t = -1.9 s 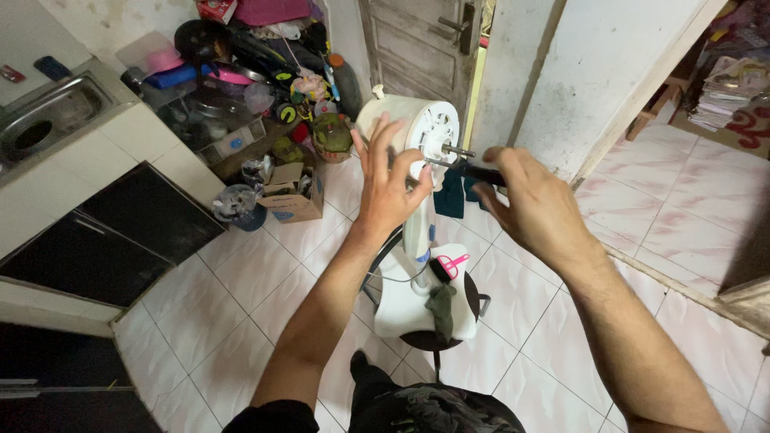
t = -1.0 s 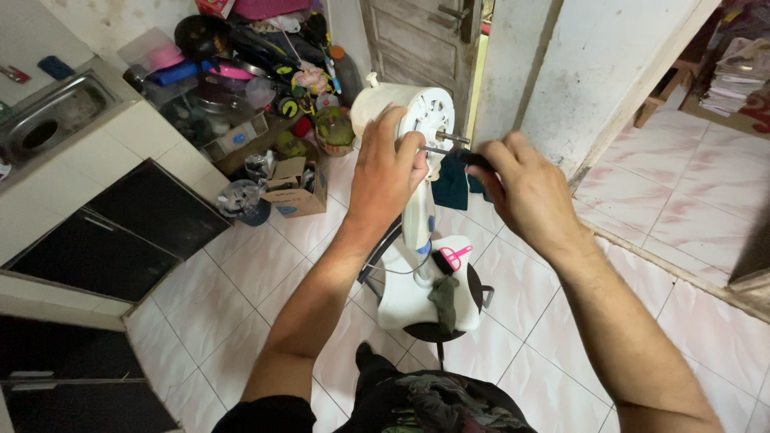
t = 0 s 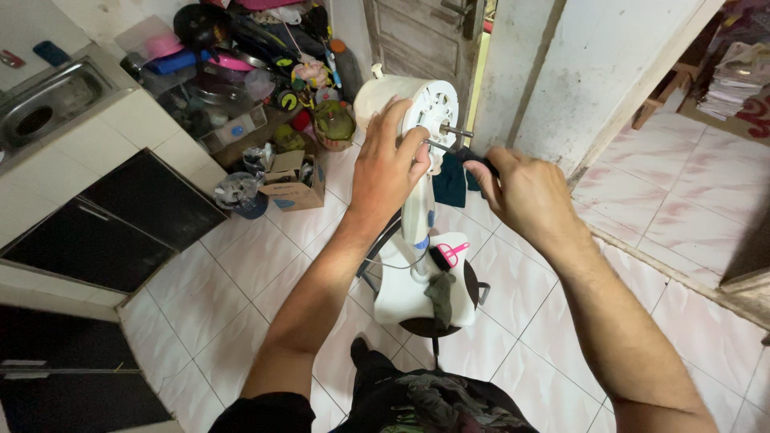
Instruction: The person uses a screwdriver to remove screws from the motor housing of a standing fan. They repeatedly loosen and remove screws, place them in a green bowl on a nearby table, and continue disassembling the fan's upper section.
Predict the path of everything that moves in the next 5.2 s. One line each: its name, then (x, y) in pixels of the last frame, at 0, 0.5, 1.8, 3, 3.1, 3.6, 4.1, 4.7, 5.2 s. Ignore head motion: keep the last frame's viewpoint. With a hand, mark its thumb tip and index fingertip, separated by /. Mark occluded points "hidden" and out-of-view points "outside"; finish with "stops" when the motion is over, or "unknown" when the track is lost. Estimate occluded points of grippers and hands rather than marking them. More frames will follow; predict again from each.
black-handled screwdriver: (464, 155) (468, 151) (486, 167) (498, 177) (495, 184) (507, 286) outside outside outside
small metal screw: (426, 141) hidden hidden hidden hidden (403, 210) (535, 304) outside hidden
left hand: (425, 149)/(423, 136) (424, 151)/(421, 137) (427, 140)/(419, 136) (432, 150)/(428, 137) (426, 157)/(420, 146) (394, 216)/(401, 213) (523, 306)/(527, 303) outside outside
right hand: (471, 171)/(493, 167) (472, 159)/(486, 152) (498, 178)/(500, 169) (509, 188)/(511, 182) (507, 198)/(507, 191) (513, 302)/(515, 296) outside outside outside

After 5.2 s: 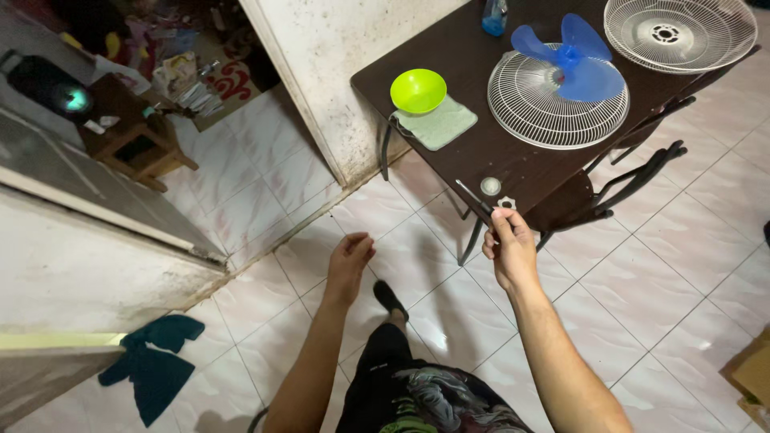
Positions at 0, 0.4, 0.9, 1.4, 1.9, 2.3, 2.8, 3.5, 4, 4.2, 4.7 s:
black-handled screwdriver: (484, 206) (480, 123) (471, 69) (464, 67) (437, 65) (346, 119) (199, 400) outside outside outside outside
left hand: (366, 241)/(367, 236) (391, 135)/(391, 135) (410, 80)/(409, 78) (405, 92)/(402, 92) (373, 87)/(368, 87) (285, 175)/(280, 172) outside outside unknown
right hand: (497, 213)/(494, 215) (491, 128)/(487, 130) (481, 73)/(476, 75) (473, 69)/(470, 71) (449, 67)/(444, 68) (361, 113)/(352, 117) (212, 384)/(209, 404) outside outside outside outside

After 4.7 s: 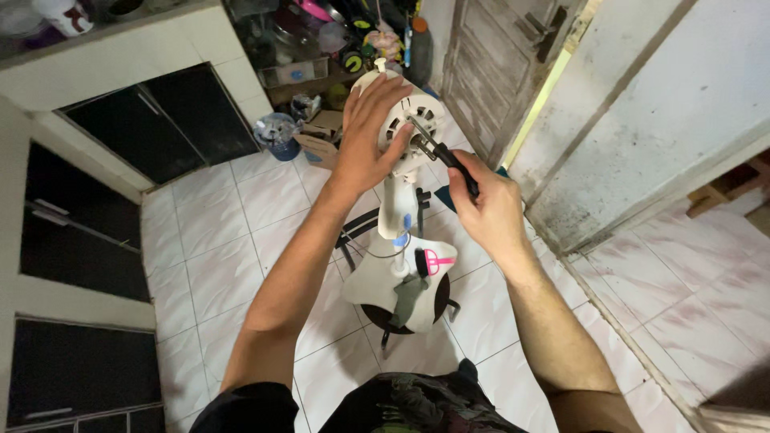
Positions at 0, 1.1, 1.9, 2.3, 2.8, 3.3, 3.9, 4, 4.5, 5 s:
black-handled screwdriver: (443, 153) (442, 143) (442, 133) (442, 129) (445, 135) (438, 134) (435, 138) (443, 134) (433, 139) (429, 135)
right hand: (454, 171)/(455, 154) (459, 140)/(440, 164) (441, 137)/(456, 154) (441, 144)/(455, 132) (438, 168)/(458, 128) (449, 163)/(431, 138) (446, 167)/(434, 143) (446, 160)/(466, 129) (434, 173)/(444, 134) (445, 165)/(429, 138)

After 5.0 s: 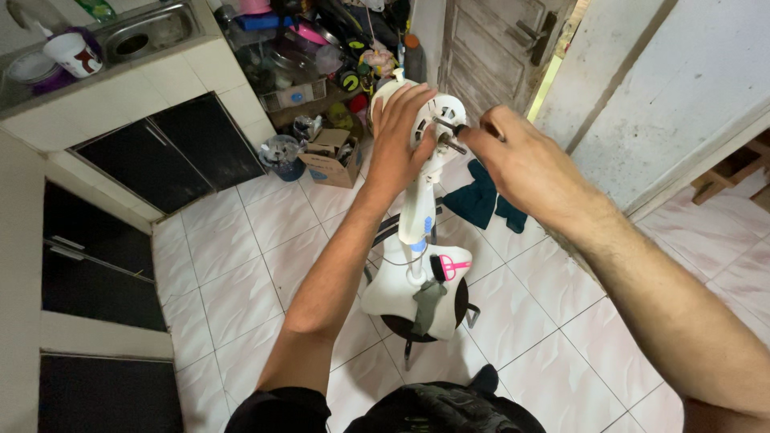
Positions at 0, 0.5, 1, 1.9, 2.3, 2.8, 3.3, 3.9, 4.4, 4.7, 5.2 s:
small metal screw: (434, 118) (432, 118) (431, 118) (429, 117) (430, 119) (430, 119) (427, 119) (427, 116) (416, 120) hidden hidden
left hand: (433, 131)/(432, 94) (429, 129)/(430, 93) (428, 130)/(427, 94) (427, 130)/(426, 94) (427, 130)/(425, 94) (427, 130)/(426, 94) (427, 131)/(425, 95) (428, 133)/(427, 110) (417, 125)/(416, 113) stops
right hand: (480, 157)/(462, 133) (475, 137)/(484, 129) (474, 139)/(489, 145) (465, 169)/(468, 137) (472, 147)/(477, 131) (472, 139)/(488, 141) (471, 142)/(489, 162) (472, 136)/(495, 137) (465, 141)/(487, 145) (475, 140)/(466, 125) (475, 152)/(460, 133)

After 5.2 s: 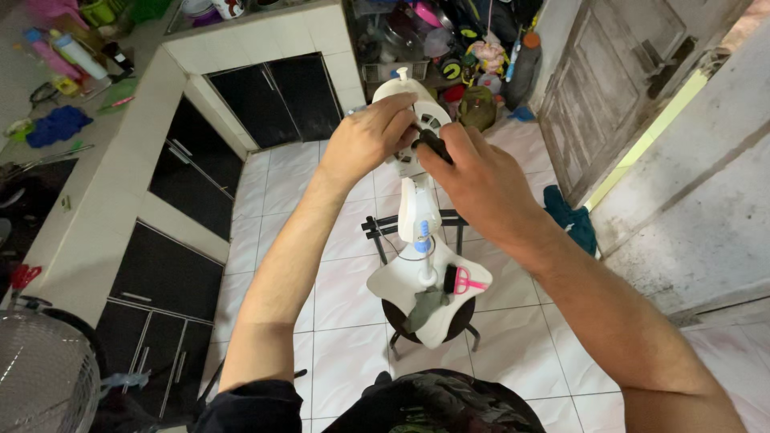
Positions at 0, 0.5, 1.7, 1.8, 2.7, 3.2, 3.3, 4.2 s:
black-handled screwdriver: (433, 142) (426, 137) (489, 165) (492, 167) (481, 167) (499, 178) (503, 183) (622, 384)
left hand: (412, 132)/(409, 117) (417, 131)/(416, 111) (425, 122)/(424, 108) (426, 118)/(425, 107) (429, 126)/(434, 116) (417, 140)/(416, 124) (409, 138)/(405, 125) (529, 273)/(535, 266)
right hand: (441, 171)/(423, 147) (443, 172)/(431, 146) (495, 179)/(497, 174) (500, 181)/(499, 177) (487, 181)/(493, 175) (507, 192)/(506, 187) (512, 196)/(510, 191) (640, 423)/(618, 396)

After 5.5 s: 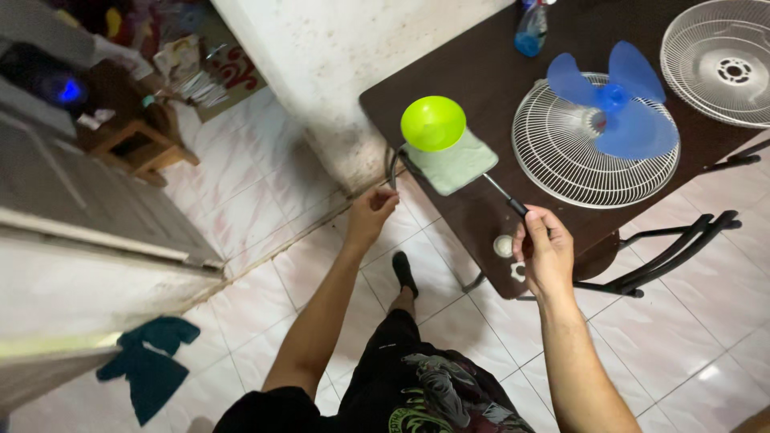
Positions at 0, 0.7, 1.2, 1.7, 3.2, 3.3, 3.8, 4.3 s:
black-handled screwdriver: (515, 206) (493, 123) (496, 123) (456, 121) outside outside outside outside
left hand: (395, 199)/(395, 197) (431, 134)/(431, 131) (427, 131)/(426, 130) (371, 148)/(368, 142) outside outside outside outside
right hand: (533, 215)/(521, 210) (505, 130)/(497, 130) (508, 128)/(500, 128) (472, 122)/(464, 124) outside outside outside outside

